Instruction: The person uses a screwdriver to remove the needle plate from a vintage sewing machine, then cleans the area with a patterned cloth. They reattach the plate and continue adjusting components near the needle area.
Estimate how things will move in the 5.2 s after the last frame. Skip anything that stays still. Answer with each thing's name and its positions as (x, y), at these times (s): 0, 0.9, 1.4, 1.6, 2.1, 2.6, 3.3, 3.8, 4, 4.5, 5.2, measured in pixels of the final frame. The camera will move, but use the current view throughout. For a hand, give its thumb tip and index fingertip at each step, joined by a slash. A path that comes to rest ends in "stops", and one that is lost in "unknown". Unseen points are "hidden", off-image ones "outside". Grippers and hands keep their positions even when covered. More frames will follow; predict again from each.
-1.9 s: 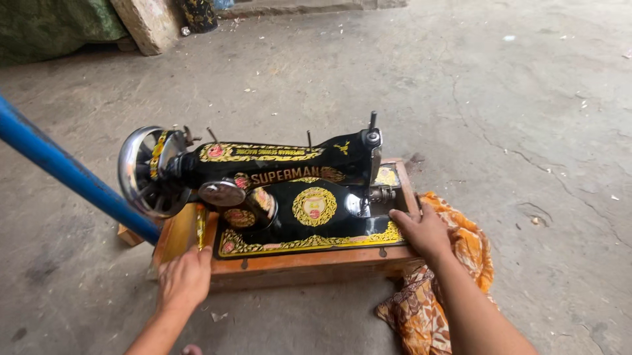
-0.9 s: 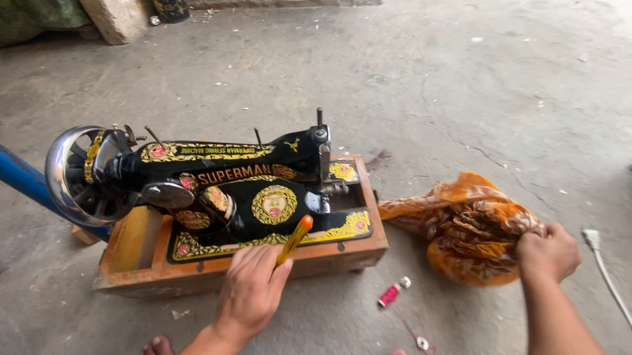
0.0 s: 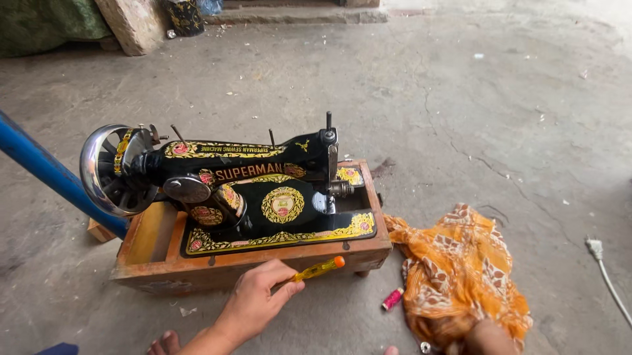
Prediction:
yellow screwdriver with orange cap: (314, 271) (383, 268) (394, 272) (367, 251) (326, 210) (327, 216) (324, 211) (325, 211) (325, 209) (327, 212) hidden
orange patterned cloth: (460, 276) outside (550, 323) stops
left hand: (301, 286)/(297, 278) (367, 285)/(360, 283) (374, 289)/(369, 282) (360, 263)/(358, 253) (306, 221)/(319, 214) (308, 219)/(323, 211) (313, 220)/(329, 211) (314, 221)/(330, 212) (315, 221)/(330, 212) (319, 215)/(330, 212) (310, 223)/(326, 214)
right hand: (477, 296)/(504, 286) (385, 346)/(386, 343) (496, 279)/(478, 240) (380, 257)/(377, 243) (330, 201)/(343, 197) (330, 209)/(345, 218) (329, 203)/(344, 216) (330, 201)/(343, 216) (329, 200)/(344, 214) (326, 208)/(348, 213) (331, 215)/(339, 223)

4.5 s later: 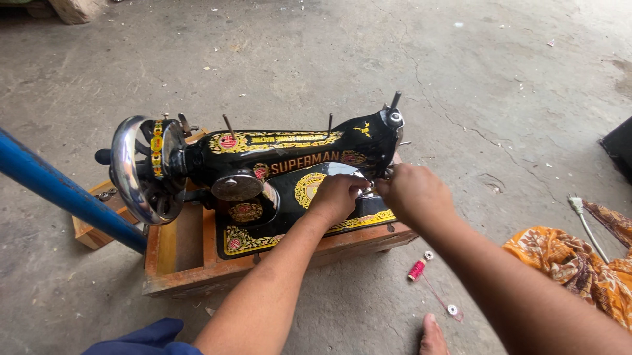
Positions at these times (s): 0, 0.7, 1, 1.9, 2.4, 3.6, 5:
left hand: (360, 192)/(370, 188) (351, 202)/(366, 191) (349, 199)/(365, 187) (351, 197)/(361, 185) (348, 199)/(352, 187) (347, 197)/(356, 190) (346, 198)/(355, 192)
right hand: (377, 185)/(397, 188) (381, 191)/(388, 199) (380, 196)/(386, 199) (384, 195)/(391, 205) (386, 200)/(382, 198) (392, 193)/(397, 185) (389, 187)/(396, 186)

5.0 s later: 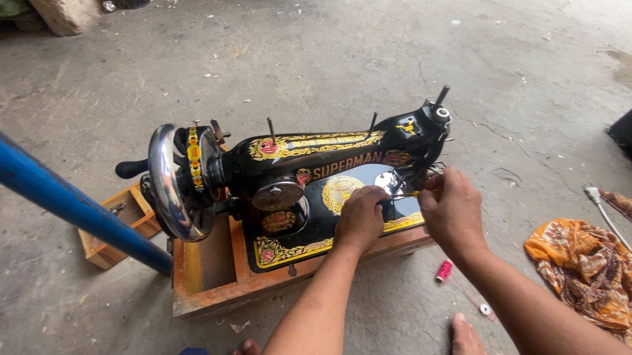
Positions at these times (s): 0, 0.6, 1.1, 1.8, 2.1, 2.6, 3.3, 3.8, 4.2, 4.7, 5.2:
left hand: (378, 204)/(387, 198) (377, 205)/(385, 198) (379, 206)/(386, 198) (380, 206)/(387, 200) (381, 205)/(388, 199) (382, 205)/(388, 201) (382, 205)/(388, 201) (380, 205)/(387, 200) (392, 214)/(386, 198) stops
right hand: (426, 192)/(433, 191) (420, 184)/(438, 178) (422, 188)/(433, 182) (420, 187)/(439, 172) (424, 192)/(434, 173) (425, 190)/(435, 173) (434, 188)/(446, 178) (435, 188)/(445, 172) (431, 182)/(443, 181) (427, 188)/(434, 185) (432, 189)/(443, 196)

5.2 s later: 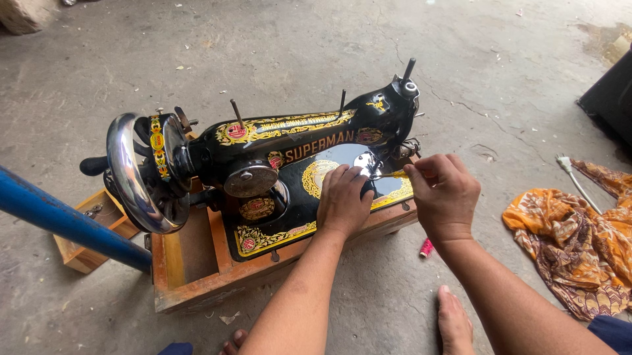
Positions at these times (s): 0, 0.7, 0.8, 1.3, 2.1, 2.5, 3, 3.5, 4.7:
right hand: (408, 166)/(418, 172) (407, 168)/(421, 174) (409, 168)/(424, 175) (405, 173)/(410, 166) (404, 167)/(411, 170) (399, 167)/(408, 172) (396, 172)/(400, 159) (395, 164)/(404, 162) (409, 172)/(414, 165)

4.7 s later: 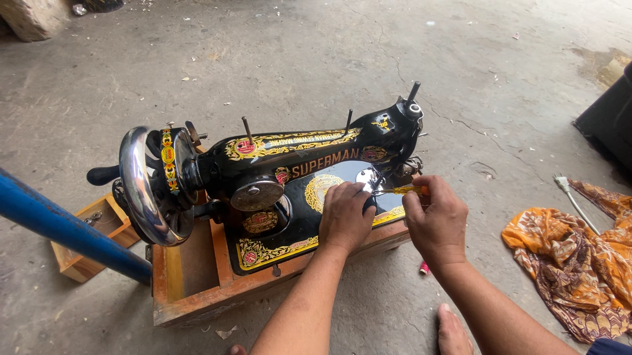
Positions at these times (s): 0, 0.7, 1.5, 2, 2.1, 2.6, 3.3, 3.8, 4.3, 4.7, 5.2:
right hand: (412, 191)/(417, 184) (407, 182)/(414, 174) (415, 172)/(417, 162) (424, 178)/(424, 166) (417, 178)/(421, 167) (425, 175)/(429, 162) (416, 177)/(423, 167) (422, 179)/(427, 170) (418, 179)/(422, 170) stops

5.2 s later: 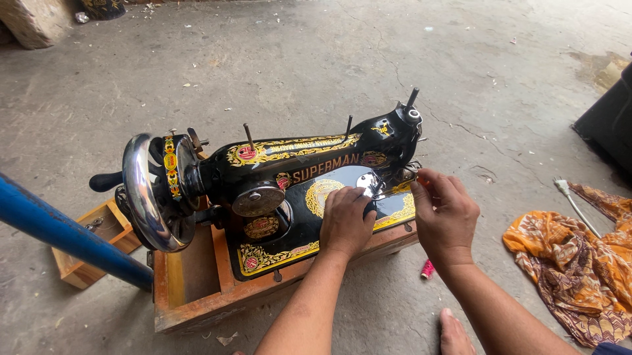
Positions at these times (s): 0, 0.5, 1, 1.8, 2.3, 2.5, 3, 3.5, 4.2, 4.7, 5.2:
yellow screwdriver with orange cap: (404, 185) (403, 185) (403, 185) (399, 186) (404, 185) (401, 188) (403, 190) (405, 198) (428, 209) (429, 216) (423, 226)
right hand: (414, 183)/(418, 174) (413, 184)/(416, 174) (411, 183)/(415, 173) (408, 183)/(416, 177) (418, 182)/(417, 171) (413, 183)/(417, 175) (426, 190)/(415, 178) (419, 192)/(416, 184) (445, 218)/(441, 199) (444, 223)/(445, 205) (438, 230)/(438, 215)

